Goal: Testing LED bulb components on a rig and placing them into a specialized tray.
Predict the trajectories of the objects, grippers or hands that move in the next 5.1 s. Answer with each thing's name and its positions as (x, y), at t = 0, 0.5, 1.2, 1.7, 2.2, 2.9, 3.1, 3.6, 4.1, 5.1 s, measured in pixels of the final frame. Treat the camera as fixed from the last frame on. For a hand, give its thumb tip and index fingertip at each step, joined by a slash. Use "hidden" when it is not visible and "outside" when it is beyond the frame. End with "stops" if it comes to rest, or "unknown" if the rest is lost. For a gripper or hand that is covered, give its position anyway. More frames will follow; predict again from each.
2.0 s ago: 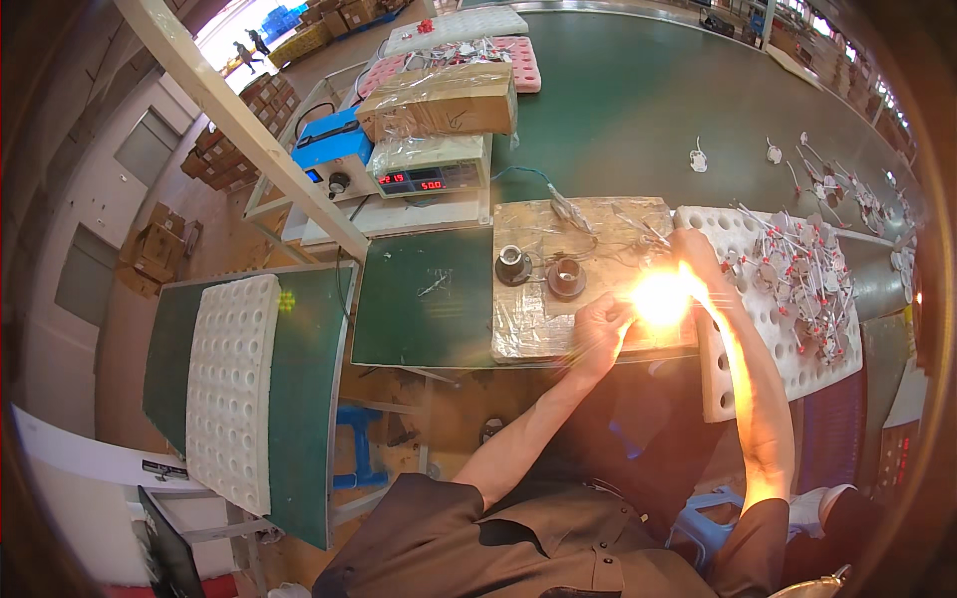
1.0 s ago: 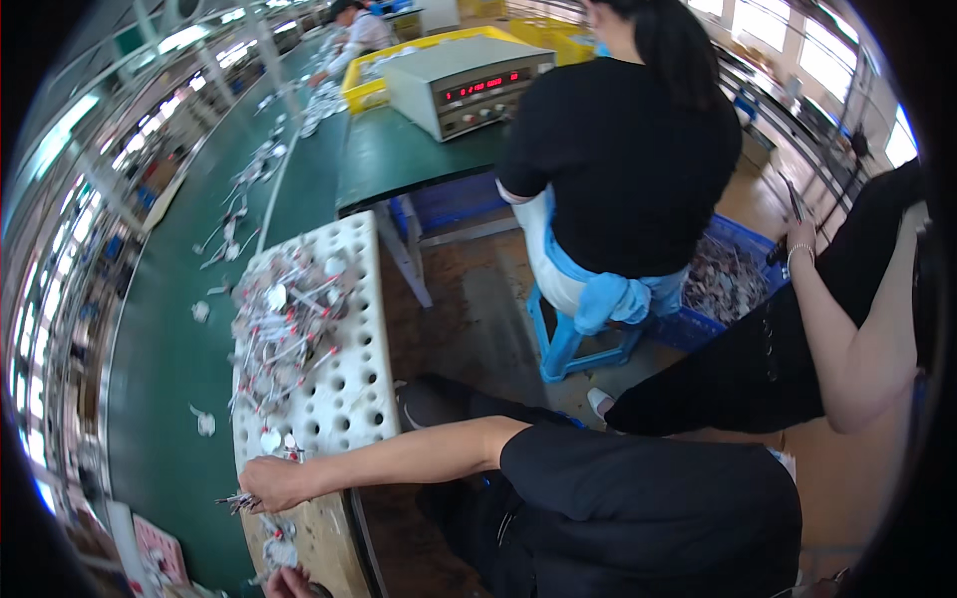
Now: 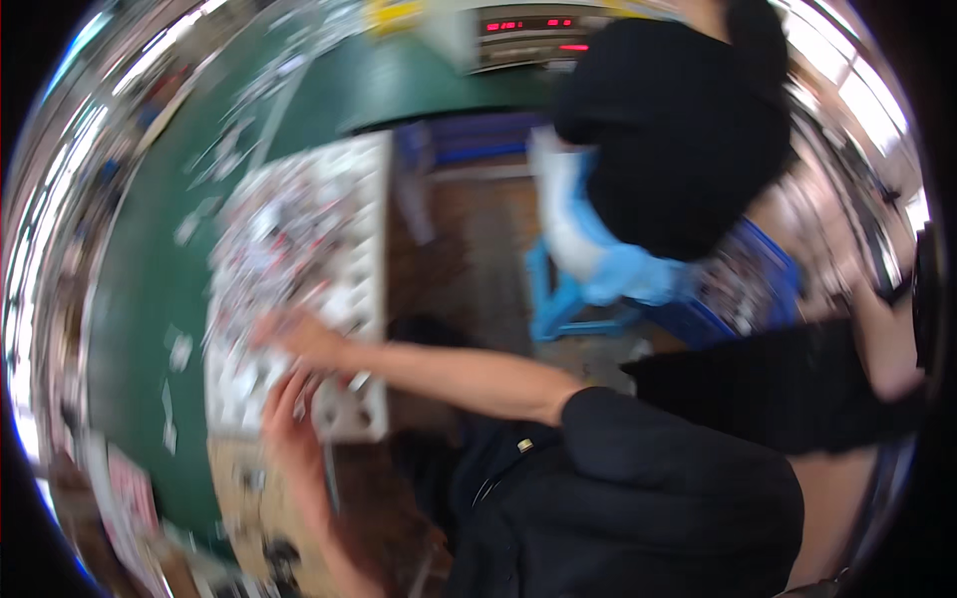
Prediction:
LED module with white lead: hidden (288, 420) (300, 460) (303, 456) (317, 453) (328, 445) (342, 443) (378, 437) (416, 429) (305, 481)
bunch of wired LED modules: (311, 344) (308, 362) (317, 370) (315, 360) (306, 385) (315, 396) (350, 434) (406, 395) (440, 367) (267, 426)
left hand: (308, 394)/(304, 370) (273, 430)/(271, 414) (282, 475)/(284, 462) (286, 469)/(289, 456) (307, 462)/(306, 445) (296, 453)/(290, 440) (272, 446)/(262, 434) (332, 401)/(330, 395) (371, 426)/(369, 401) (308, 508)/(299, 503)
right hand: (259, 344)/(249, 335) (249, 324)/(254, 334) (262, 341)/(252, 311) (261, 364)/(258, 360) (247, 383)/(258, 388) (264, 401)/(267, 398) (304, 444)/(304, 435) (371, 412)/(370, 398) (386, 329)/(385, 340) (261, 465)/(268, 455)

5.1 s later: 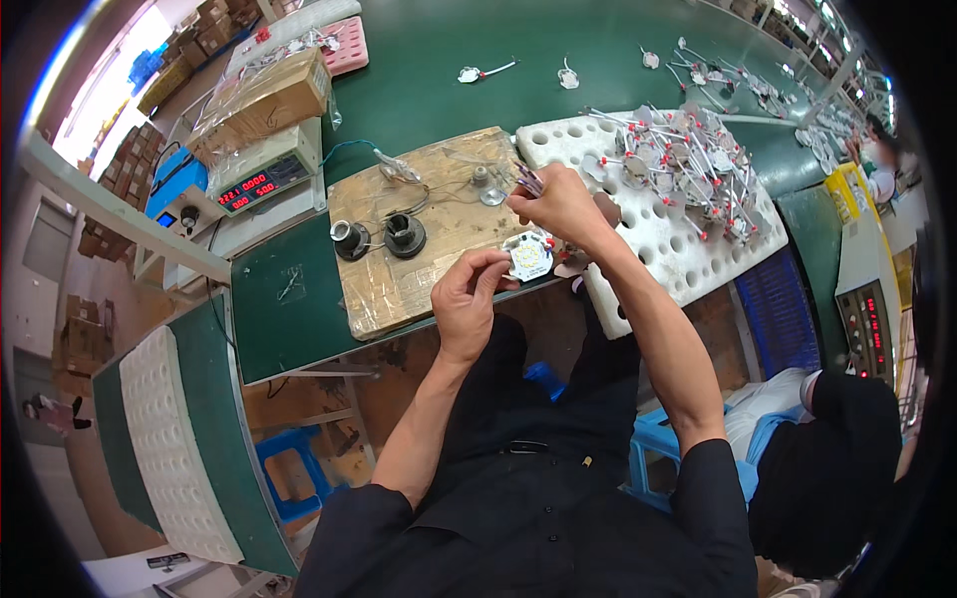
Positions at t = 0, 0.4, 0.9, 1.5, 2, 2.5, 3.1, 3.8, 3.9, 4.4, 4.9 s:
LED module with white lead: (526, 256) (501, 223) (496, 223) (502, 220) (505, 220) (502, 220) (497, 223) hidden hidden hidden hidden
bunch of wired LED modules: (565, 202) (549, 175) (553, 171) (555, 164) (555, 164) (553, 164) (549, 170) (629, 207) (654, 215) hidden hidden
left hand: (505, 267)/(508, 255) (491, 244)/(482, 226) (480, 252)/(476, 243) (481, 242)/(480, 238) (488, 244)/(485, 237) (474, 235)/(474, 234) (486, 241)/(484, 236) (578, 221)/(584, 201) (606, 253)/(622, 234) (662, 286)/(674, 274) (717, 375)/(732, 368)
right hand: (516, 199)/(525, 205) (506, 183)/(520, 181) (520, 181)/(526, 179) (518, 184)/(527, 176) (516, 183)/(527, 174) (516, 175)/(524, 173) (501, 178)/(519, 175) (657, 162)/(621, 167) (687, 174)/(650, 174) (736, 234)/(705, 220) (781, 363)/(769, 335)

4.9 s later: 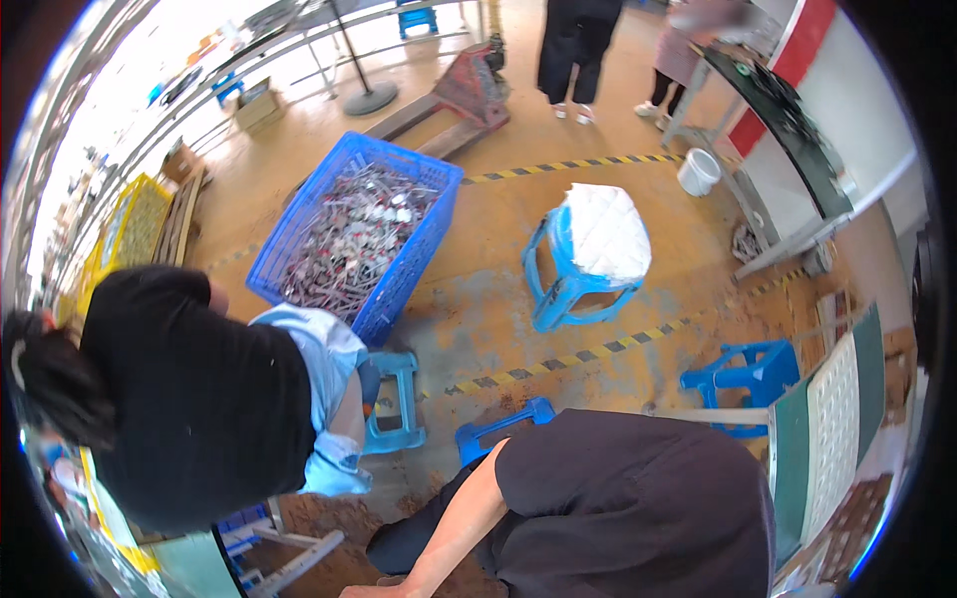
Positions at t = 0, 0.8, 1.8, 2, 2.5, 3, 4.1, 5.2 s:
LED module with white lead: hidden hidden (410, 583) (416, 593) (421, 597) hidden outside outside
bunch of wired LED modules: hidden (356, 543) (354, 562) (360, 571) (360, 582) (377, 581) outside outside
left hand: outside (377, 564)/(365, 569) (386, 576)/(389, 564) outside/(390, 588) (414, 589)/(401, 581) outside outside outside
right hand: outside (315, 538)/(322, 559) (345, 586)/(349, 580) (347, 592)/(353, 588) outside outside outside outside

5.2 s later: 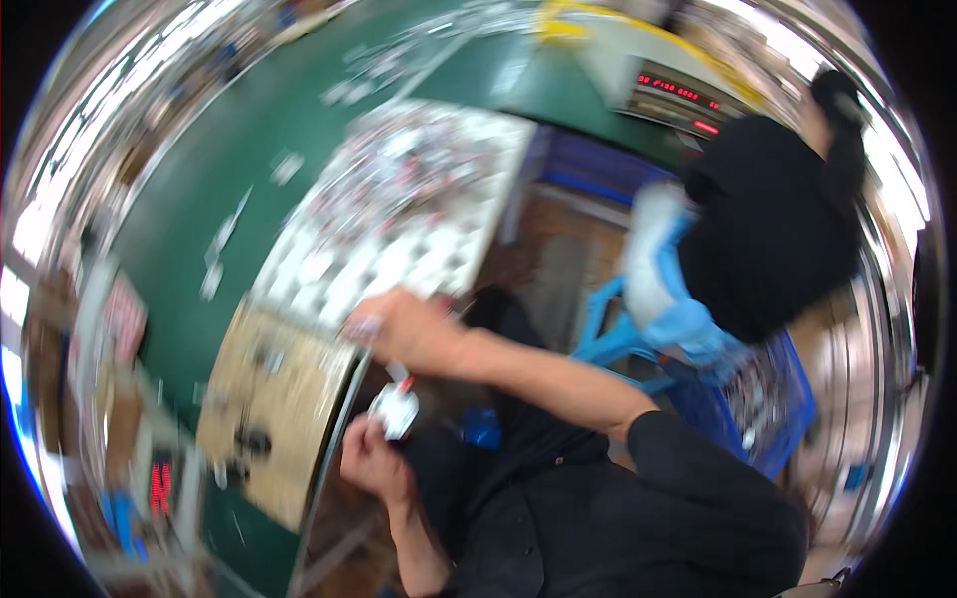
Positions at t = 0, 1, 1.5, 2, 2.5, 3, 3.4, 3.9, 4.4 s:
LED module with white lead: (393, 410) (319, 377) (325, 351) (324, 348) (325, 350) (326, 349) (325, 350) (303, 388) (213, 308)
bunch of wired LED modules: (396, 326) (292, 299) (296, 288) (294, 286) (295, 287) (297, 284) (295, 284) (288, 301) (375, 286)
left hand: (371, 420)/(376, 415) (299, 405)/(292, 400) (300, 404)/(297, 402) (297, 408)/(293, 401) (297, 407)/(294, 400) (297, 409)/(296, 406) (296, 407)/(294, 403) (281, 414)/(283, 412) (241, 335)/(235, 319)
right hand: (361, 337)/(362, 334) (281, 335)/(284, 325) (284, 311)/(286, 314) (286, 307)/(287, 311) (289, 308)/(288, 307) (291, 309)/(290, 310) (290, 307)/(290, 310) (266, 335)/(273, 328) (345, 233)/(324, 262)

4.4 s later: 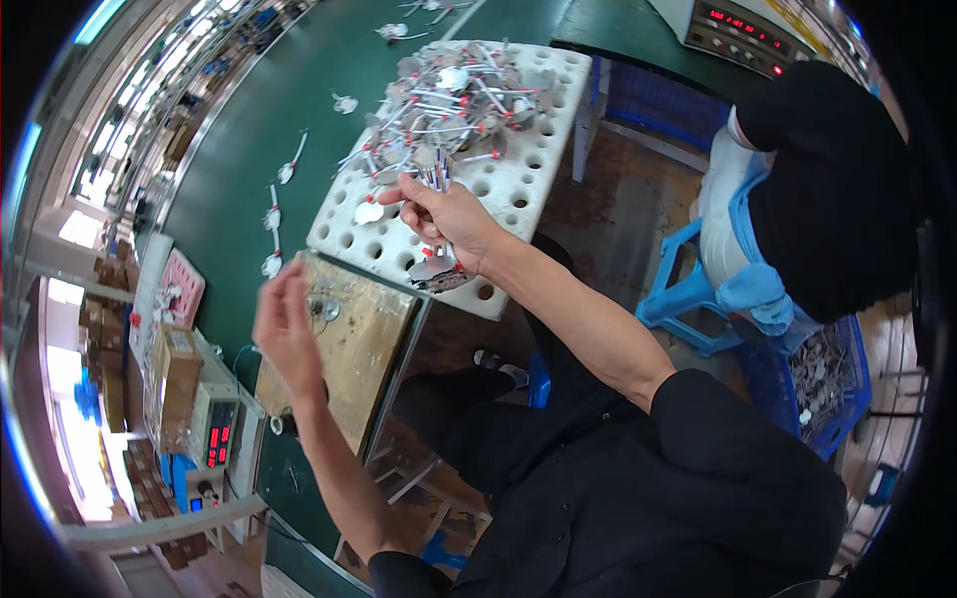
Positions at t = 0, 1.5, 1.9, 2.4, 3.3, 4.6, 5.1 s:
LED module with white lead: hidden (481, 310) (589, 331) (753, 405) (753, 384) (636, 386) (604, 380)
bunch of wired LED modules: (438, 227) (559, 288) (663, 316) (782, 410) (778, 390) (666, 350) (651, 334)
left hand: (297, 287)/(292, 271) (442, 312)/(462, 287) (571, 336)/(576, 338) (742, 372)/(737, 369) (698, 398)/(697, 395) (616, 290)/(619, 283) (594, 294)/(598, 293)
right hand: (401, 175)/(382, 205) (526, 264)/(521, 270) (631, 290)/(629, 291) (786, 374)/(777, 380) (779, 356)/(776, 356) (633, 341)/(628, 334) (605, 334)/(609, 330)

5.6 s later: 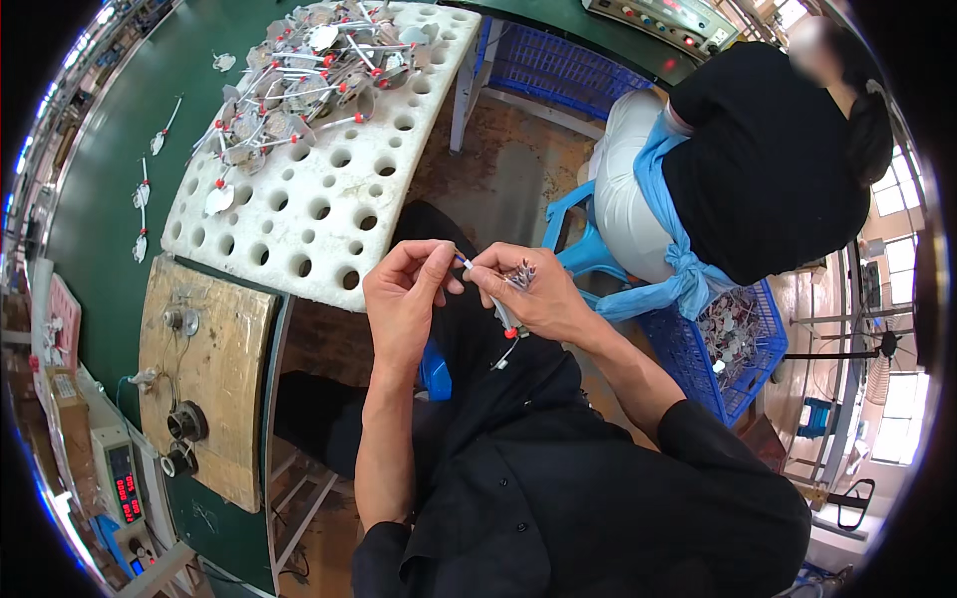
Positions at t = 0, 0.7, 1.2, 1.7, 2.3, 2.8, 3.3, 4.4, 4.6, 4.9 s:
LED module with white lead: (505, 354) (501, 346) (531, 357) (518, 367) (419, 356) (363, 354) (318, 398) (234, 368) (224, 344) (230, 341)
bunch of wired LED modules: (522, 286) (517, 279) (517, 279) (497, 285) (456, 240) (432, 257) (388, 275) (210, 266) (211, 247) (209, 241)
left hand: (446, 249)/(451, 249) (432, 246)/(437, 242) (423, 263)/(422, 263) (413, 285)/(416, 295) (400, 380)/(382, 317) (351, 363)/(317, 321) (303, 411)/(263, 384) (235, 396)/(220, 393) (223, 379)/(212, 376) (224, 374)/(213, 370)
right hand: (475, 279)/(475, 282) (465, 271)/(460, 276) (461, 291)/(460, 292) (443, 287)/(444, 286) (384, 221)/(385, 244) (380, 250)/(383, 231) (337, 286)/(328, 274) (176, 319)/(186, 301) (193, 297)/(200, 284) (202, 286)/(203, 275)

